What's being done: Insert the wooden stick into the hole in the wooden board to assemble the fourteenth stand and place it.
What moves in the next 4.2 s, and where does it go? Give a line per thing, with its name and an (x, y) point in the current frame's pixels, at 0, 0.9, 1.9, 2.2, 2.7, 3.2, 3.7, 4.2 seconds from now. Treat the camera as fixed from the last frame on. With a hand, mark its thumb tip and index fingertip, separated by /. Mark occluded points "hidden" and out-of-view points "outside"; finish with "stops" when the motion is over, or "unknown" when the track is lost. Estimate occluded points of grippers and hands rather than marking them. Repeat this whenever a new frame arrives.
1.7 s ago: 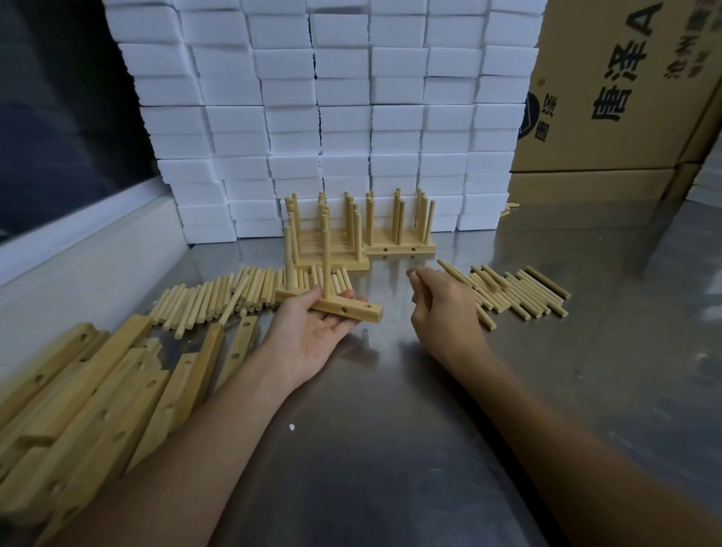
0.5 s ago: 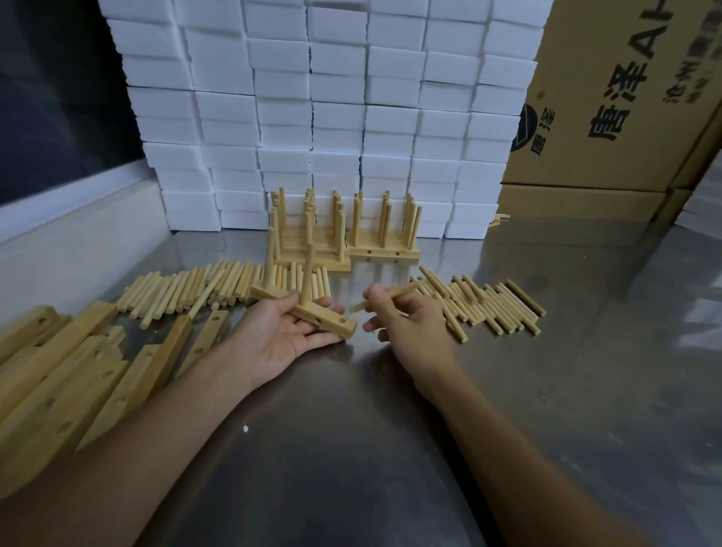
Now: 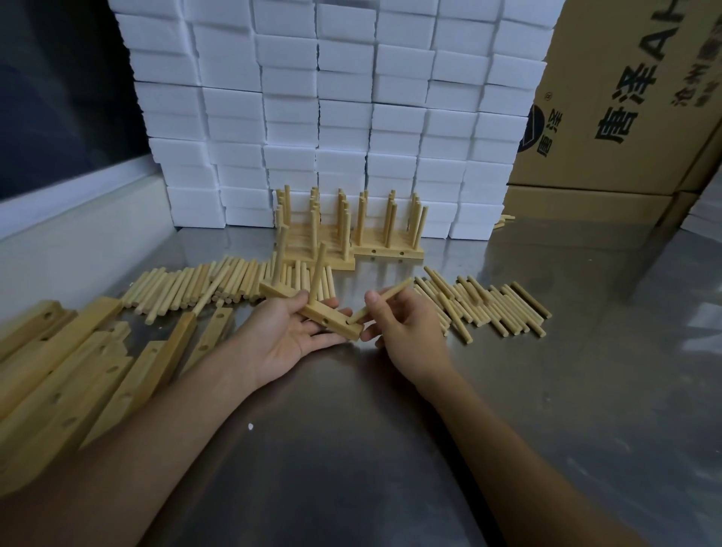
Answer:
wooden board with two upright pegs: (311, 310) (311, 311) (310, 310) (307, 303) (366, 270) (389, 253) (379, 255) (379, 259)
wooden stick: (382, 298) (365, 297) (365, 299) (359, 285) (425, 254) (430, 223) (417, 228) (413, 231)
left hand: (313, 295)/(329, 299) (315, 295)/(329, 298) (317, 292)/(332, 299) (311, 286)/(325, 289) (317, 279)/(317, 280) (307, 289)/(315, 295) stops
right hand: (368, 291)/(368, 302) (349, 296)/(356, 315) (351, 302)/(339, 310) (336, 314)/(342, 314) (402, 281)/(403, 288) (434, 258)/(429, 262) (413, 257)/(420, 258) (414, 249)/(410, 255)

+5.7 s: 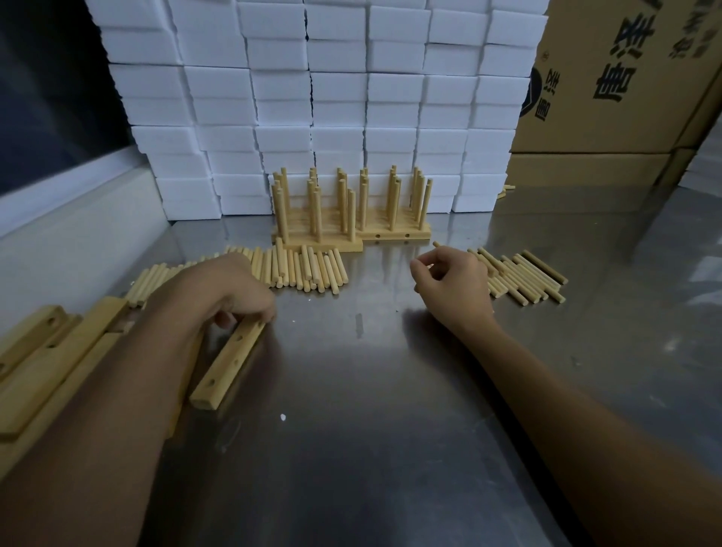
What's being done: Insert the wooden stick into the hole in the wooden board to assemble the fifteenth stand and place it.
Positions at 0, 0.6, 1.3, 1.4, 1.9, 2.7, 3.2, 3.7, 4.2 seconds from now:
wooden board with three holes: (233, 355) (288, 305) (334, 281) (329, 281) (328, 282) (339, 279) (364, 288) stops
left hand: (261, 318)/(247, 306) (331, 262)/(316, 264) (333, 243)/(352, 250) (325, 255)/(347, 260) (325, 267)/(345, 265) (342, 262)/(359, 260) (371, 273)/(380, 257) (369, 270)/(373, 247) (364, 294)/(375, 250)
right hand: (417, 259)/(414, 263) (416, 259)/(415, 261) (415, 259)/(413, 263) (414, 259)/(412, 263) (429, 276)/(433, 270) (405, 252)/(411, 255) (400, 246)/(422, 258) (395, 257)/(406, 259) (400, 263)/(413, 269)

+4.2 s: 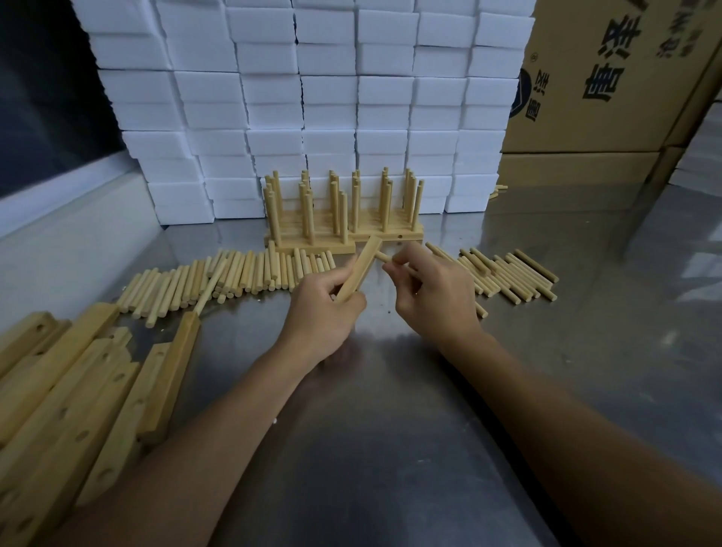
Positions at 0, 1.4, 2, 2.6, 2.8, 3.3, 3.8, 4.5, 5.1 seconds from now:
wooden board with three holes: (351, 285) (349, 290) (345, 292) (317, 287) (308, 282) (305, 279) (304, 278) (305, 278) (312, 276)
wooden stick: (400, 266) (397, 273) (395, 277) (339, 234) (324, 217) (320, 213) (319, 211) (321, 216) (325, 207)
wooden stick: hidden hidden hidden hidden hidden (405, 285) (422, 251) (434, 262) (429, 259)
left hand: (356, 296)/(366, 251) (347, 299)/(365, 256) (347, 298)/(359, 253) (326, 276)/(321, 269) (315, 266)/(315, 265) (310, 274)/(316, 270) (312, 275)/(319, 272) (312, 274)/(319, 273) (315, 266)/(323, 264)
right hand: (391, 264)/(403, 269) (394, 266)/(390, 283) (390, 266)/(382, 287) (418, 240)/(414, 262) (427, 262)/(431, 263) (417, 284)/(418, 286) (429, 285)/(420, 256) (412, 244)/(435, 275) (420, 250)/(423, 267)

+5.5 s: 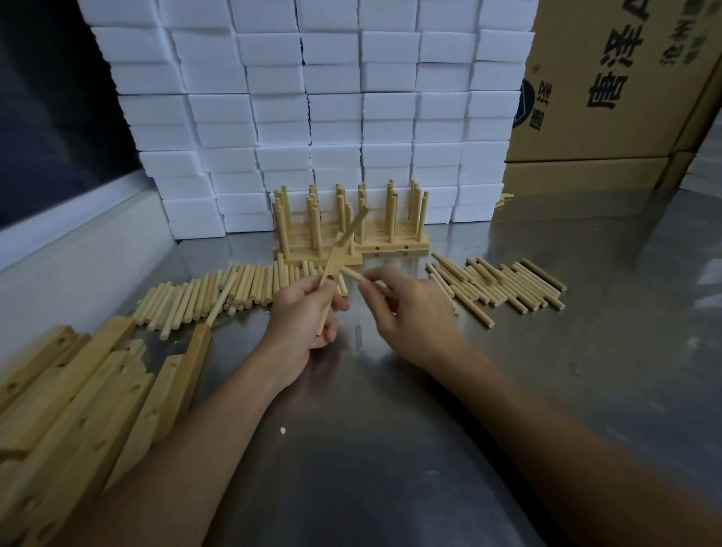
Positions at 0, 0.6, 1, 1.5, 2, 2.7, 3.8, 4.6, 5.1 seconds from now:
wooden board with three holes: (328, 284) (330, 283) (333, 283) (336, 289) (335, 289) (340, 295) (295, 283) stops
wooden stick: (353, 227) (382, 242) (392, 255) (396, 266) (394, 268) (401, 280) (319, 227) (313, 225) (313, 224)
wooden stick: (370, 283) (364, 289) (364, 294) (366, 296) (363, 295) (368, 304) (324, 258) stops
left hand: (329, 285)/(342, 291) (336, 289)/(343, 271) (340, 290)/(359, 277) (344, 295)/(362, 280) (343, 295)/(359, 285) (346, 300)/(357, 301) (291, 266)/(314, 280) stops
right hand: (363, 283)/(363, 282) (359, 290)/(361, 303) (361, 294)/(373, 309) (362, 292)/(376, 320) (360, 293)/(370, 312) (369, 307)/(374, 331) (386, 284)/(396, 310) (414, 300)/(418, 308) (410, 296)/(408, 286)

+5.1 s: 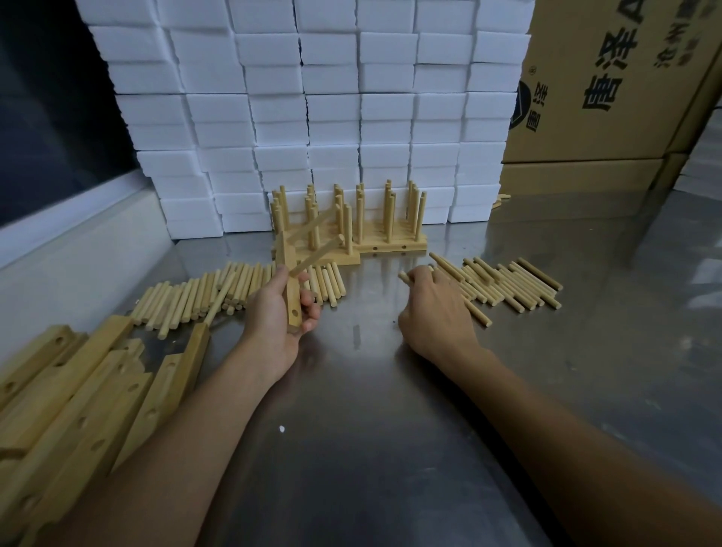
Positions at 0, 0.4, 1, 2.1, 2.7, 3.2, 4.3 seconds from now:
wooden board with three holes: (289, 281) (290, 281) (291, 275) (299, 281) (309, 282) (316, 279) (326, 276)
wooden stick: (311, 223) (313, 223) (310, 212) (316, 219) (334, 226) (354, 235) (376, 242)
wooden stick: (317, 256) (317, 255) (317, 245) (319, 250) (339, 261) (357, 272) (372, 283)
wooden stick: (411, 283) (410, 289) (402, 269) (347, 299) (338, 307) (349, 320) hidden
left hand: (285, 265)/(312, 278) (284, 266)/(312, 277) (286, 259)/(314, 269) (295, 264)/(326, 271) (303, 266)/(331, 280) (313, 268)/(331, 285) (326, 268)/(341, 292)
right hand: (408, 295)/(406, 285) (390, 276)/(400, 305) (390, 260)/(402, 264) (322, 300)/(356, 311) (329, 310)/(329, 307) (330, 313)/(347, 330) (334, 311)/(350, 346)

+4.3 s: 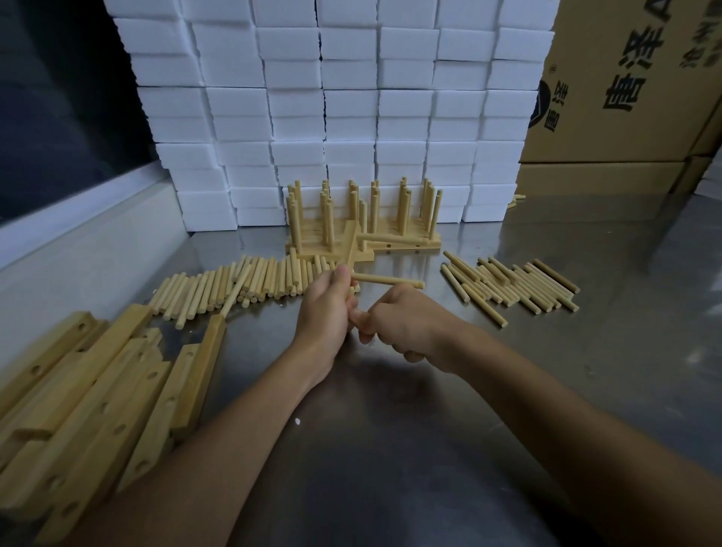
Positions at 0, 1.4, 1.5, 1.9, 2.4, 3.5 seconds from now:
wooden board with three holes: (342, 272) (334, 278) (342, 272) (332, 270) (379, 259) (405, 250)
wooden stick: (393, 239) (363, 225) (361, 218) (320, 218) (362, 210) (377, 222)
wooden stick: (388, 280) (375, 260) (381, 257) (359, 238) (401, 224) (410, 222)
wooden stick: hidden (387, 300) (397, 297) (394, 260) (438, 241) (439, 221)
left hand: (342, 264)/(356, 288) (337, 263)/(350, 272) (345, 266)/(354, 268) (343, 269)/(347, 264) (336, 279)/(331, 270) (337, 293)/(336, 296)
right hand: (350, 307)/(366, 342) (355, 298)/(385, 316) (370, 295)/(390, 298) (373, 280)/(383, 283) (416, 270)/(415, 280) (443, 248)/(439, 249)

